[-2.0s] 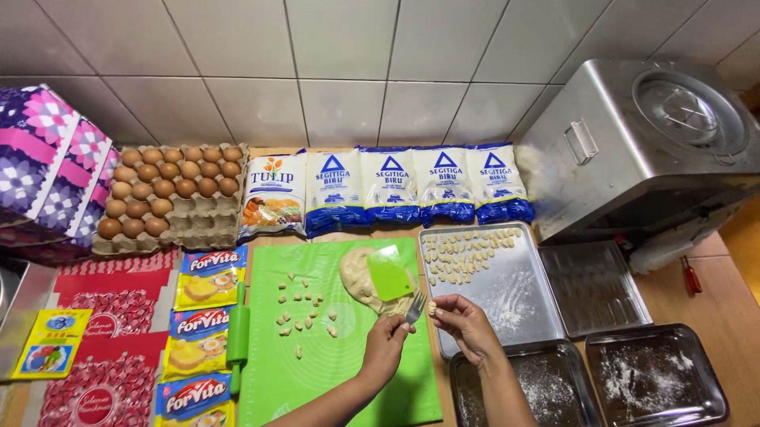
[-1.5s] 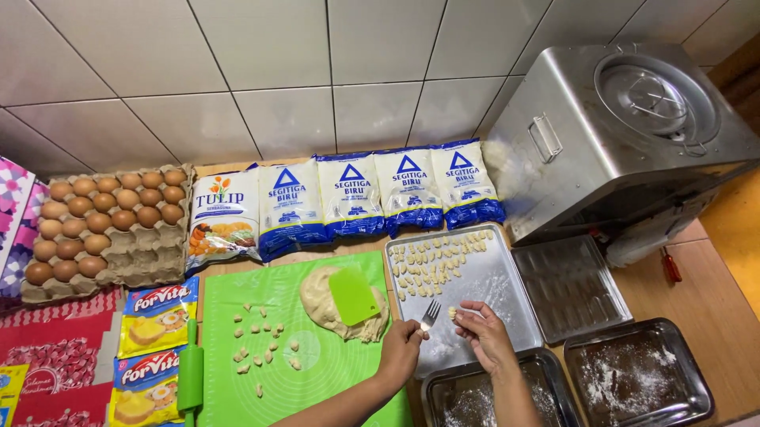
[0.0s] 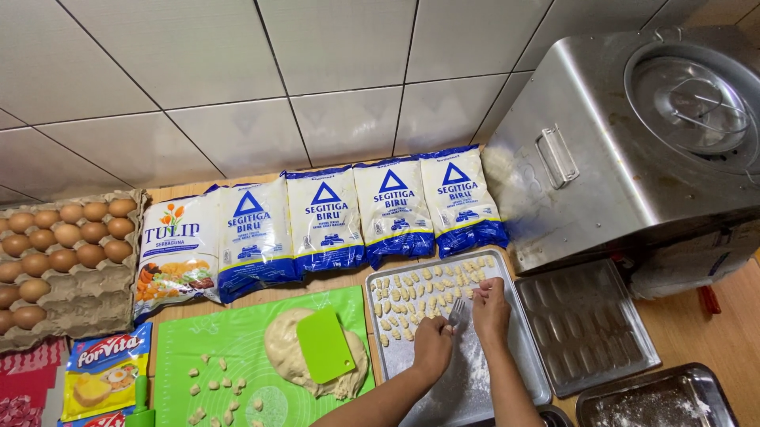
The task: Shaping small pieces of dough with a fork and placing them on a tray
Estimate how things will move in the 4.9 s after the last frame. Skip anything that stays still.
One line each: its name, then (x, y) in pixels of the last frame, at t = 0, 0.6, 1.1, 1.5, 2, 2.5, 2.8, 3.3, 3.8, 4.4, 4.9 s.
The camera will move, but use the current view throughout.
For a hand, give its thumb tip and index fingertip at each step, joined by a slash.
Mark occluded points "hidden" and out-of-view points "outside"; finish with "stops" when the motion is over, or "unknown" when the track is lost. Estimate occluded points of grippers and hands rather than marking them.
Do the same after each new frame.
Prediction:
metal fork: (455, 314) (456, 313) (446, 319) (424, 327) (392, 354) (321, 391) (291, 401) (249, 415) (220, 399) (214, 384) (215, 392)
small dough piece: (222, 364) (222, 364) (222, 364) (222, 364) (222, 364) (222, 364) (222, 364) (222, 364) (246, 347) (209, 366) (187, 388)
left hand: (447, 328)/(450, 340) (446, 328)/(451, 342) (439, 331)/(447, 342) (416, 343)/(419, 357) (383, 371)/(389, 377) (316, 408)/(323, 410) (286, 419)/(296, 422) outside (215, 420)/(226, 419) (209, 407)/(221, 406) (209, 411)/(223, 408)
right hand: (478, 295)/(482, 289) (477, 302)/(485, 282) (484, 304)/(494, 287) (448, 321)/(441, 313) (395, 347)/(400, 337) (316, 384)/(326, 373) (285, 385)/(294, 390) (258, 386)/(257, 385) (258, 350)/(253, 335) (220, 367)/(219, 351) (208, 387)/(198, 376)

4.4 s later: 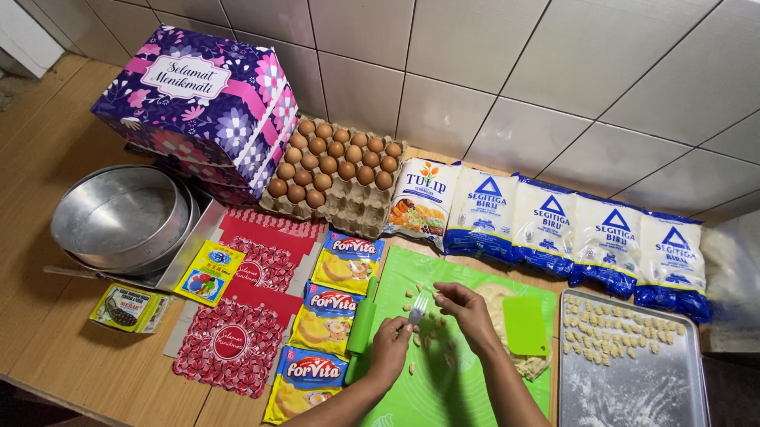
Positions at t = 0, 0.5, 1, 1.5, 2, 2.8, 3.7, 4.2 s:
metal fork: (417, 311) (423, 316) (433, 324) (434, 335) stops
small dough piece: (436, 294) (430, 302) (442, 309) (443, 319) stops
left hand: (409, 326)/(417, 330) (415, 328)/(424, 332) (427, 338)/(432, 340) (427, 348)/(437, 352) (429, 345)/(438, 350) (429, 346)/(437, 351) (428, 342)/(436, 347) (431, 343)/(439, 345)
right hand: (436, 299)/(434, 288) (435, 309)/(428, 298) (447, 311)/(444, 299) (448, 318)/(446, 301) (444, 322)/(447, 296) (452, 318)/(452, 290) (441, 324)/(447, 287) (449, 312)/(450, 286)

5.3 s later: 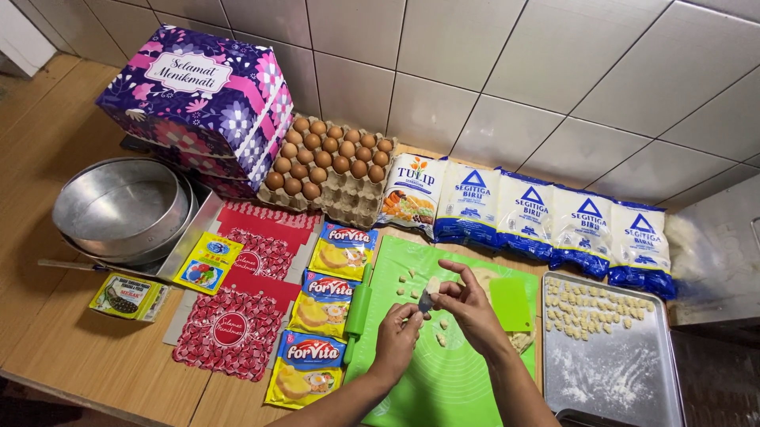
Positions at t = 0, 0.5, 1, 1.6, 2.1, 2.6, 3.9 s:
right hand: (434, 297)/(439, 264) (433, 291)/(437, 262) (450, 280)/(446, 260) (450, 277)/(445, 259) (452, 279)/(446, 258) (434, 291)/(440, 259) (443, 290)/(445, 258)

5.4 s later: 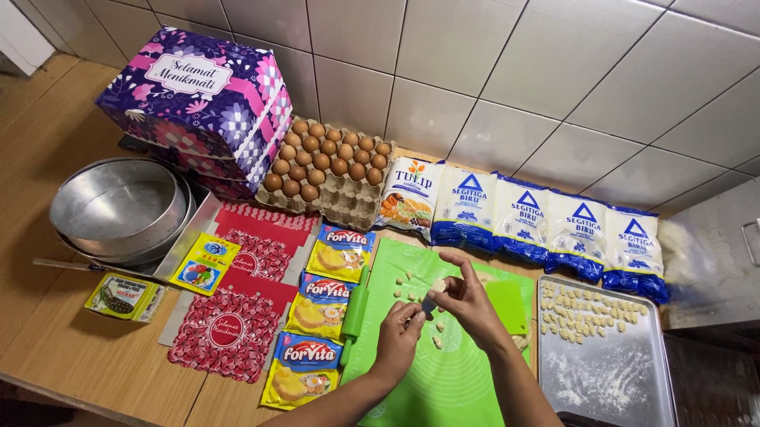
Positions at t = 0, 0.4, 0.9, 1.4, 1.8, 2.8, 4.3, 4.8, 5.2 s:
right hand: (431, 293)/(439, 256) (440, 285)/(443, 254) (430, 294)/(436, 261) (433, 293)/(439, 255) (436, 301)/(444, 257) (443, 281)/(443, 254) (427, 292)/(438, 249) (433, 301)/(441, 248) (439, 295)/(443, 251)

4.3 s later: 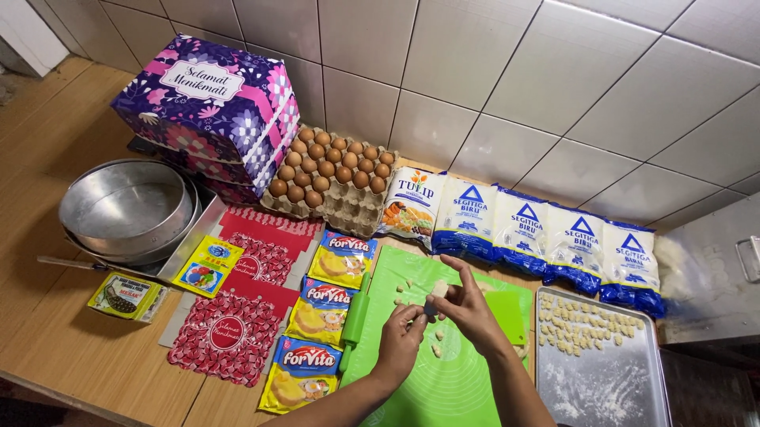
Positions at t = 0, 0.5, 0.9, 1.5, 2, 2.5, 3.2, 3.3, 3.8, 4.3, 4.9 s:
right hand: (428, 300)/(440, 258) (434, 308)/(443, 257) (440, 303)/(445, 260) (439, 287)/(443, 255) (434, 290)/(442, 253) (428, 308)/(439, 259) (432, 293)/(434, 262) (427, 303)/(433, 261) (438, 290)/(439, 262) (449, 285)/(445, 259) (439, 302)/(445, 263)

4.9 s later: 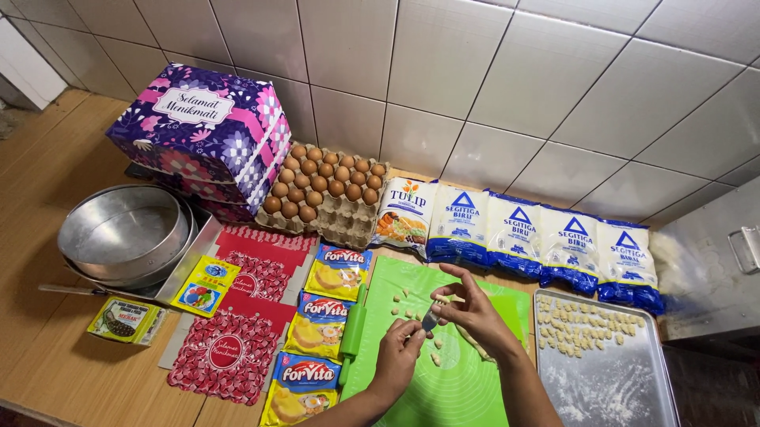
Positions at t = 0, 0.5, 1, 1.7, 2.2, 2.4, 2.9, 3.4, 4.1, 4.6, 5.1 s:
metal fork: (430, 319) (438, 326) (464, 346) (513, 374) (537, 384) (559, 377) (578, 361) (579, 357) stops
small dough piece: (441, 304) (449, 311) (477, 336) (536, 362) (571, 390) (582, 381) (600, 355) (594, 348) (597, 344) stops
left hand: (424, 331)/(431, 334) (430, 338)/(436, 339) (456, 356)/(465, 361) (502, 386)/(507, 392) (522, 392)/(526, 402) (544, 385)/(547, 396) (565, 369)/(570, 377) (567, 364)/(573, 375) stops
right hand: (433, 310)/(438, 270) (450, 310)/(448, 280) (475, 337)/(473, 305) (531, 363)/(529, 350) (568, 394)/(570, 385) (589, 384)/(584, 372) (602, 356)/(599, 349) (590, 349)/(600, 347) (602, 367)/(600, 343) (612, 361)/(604, 337) (608, 357)/(608, 333)

